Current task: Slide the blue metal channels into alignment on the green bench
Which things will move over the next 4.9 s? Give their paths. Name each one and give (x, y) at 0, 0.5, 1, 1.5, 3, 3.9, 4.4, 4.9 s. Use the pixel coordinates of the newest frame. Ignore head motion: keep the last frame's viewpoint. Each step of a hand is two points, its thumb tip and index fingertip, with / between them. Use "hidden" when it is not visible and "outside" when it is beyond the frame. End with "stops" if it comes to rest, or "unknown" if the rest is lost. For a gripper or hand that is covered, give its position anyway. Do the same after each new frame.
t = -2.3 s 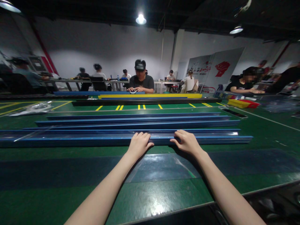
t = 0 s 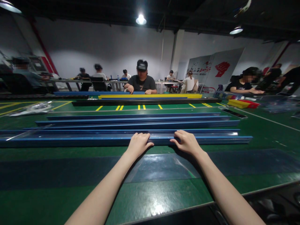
long blue metal channel: (128, 138) (128, 138) (128, 138) (132, 139) (140, 138) (143, 138) stops
right hand: (172, 139)/(176, 140) (171, 139)/(176, 140) (164, 140)/(168, 140) (169, 139)/(173, 140) (173, 138)/(175, 139) (168, 140)/(171, 140) stops

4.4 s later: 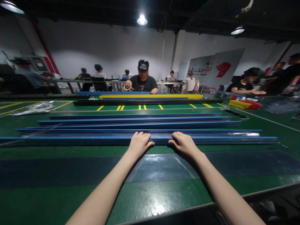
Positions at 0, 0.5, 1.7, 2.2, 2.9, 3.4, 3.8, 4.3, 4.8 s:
long blue metal channel: (144, 137) (144, 138) (144, 138) (145, 138) (151, 138) (159, 137) (159, 137) (162, 138) (169, 138)
right hand: (169, 140)/(172, 141) (169, 140)/(172, 141) (169, 140)/(172, 141) (167, 141)/(169, 140) (170, 138)/(172, 140) (178, 139)/(180, 139) (163, 140)/(167, 139) (170, 139)/(173, 140) (177, 139)/(179, 140)

